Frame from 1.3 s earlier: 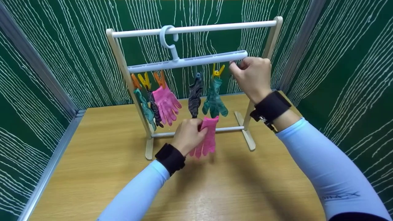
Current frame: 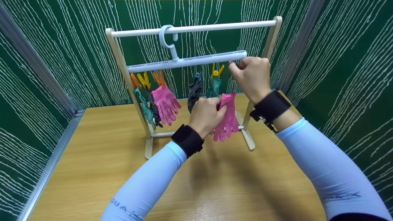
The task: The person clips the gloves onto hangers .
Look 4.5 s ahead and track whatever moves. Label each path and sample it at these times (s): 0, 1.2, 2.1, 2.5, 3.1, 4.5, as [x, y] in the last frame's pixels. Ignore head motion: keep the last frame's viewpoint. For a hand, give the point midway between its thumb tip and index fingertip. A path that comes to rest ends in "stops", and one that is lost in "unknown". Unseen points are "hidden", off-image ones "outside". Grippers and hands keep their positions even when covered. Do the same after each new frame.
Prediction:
pink rubber glove: [227, 118] [226, 106] [228, 103] [229, 102] stops
left hand: [233, 106] [231, 95] [231, 90] stops

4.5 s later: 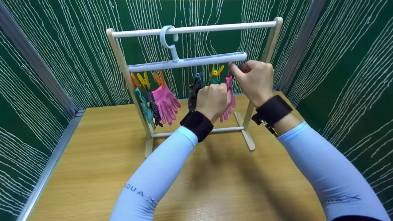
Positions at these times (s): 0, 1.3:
left hand: [233, 91] [225, 91]

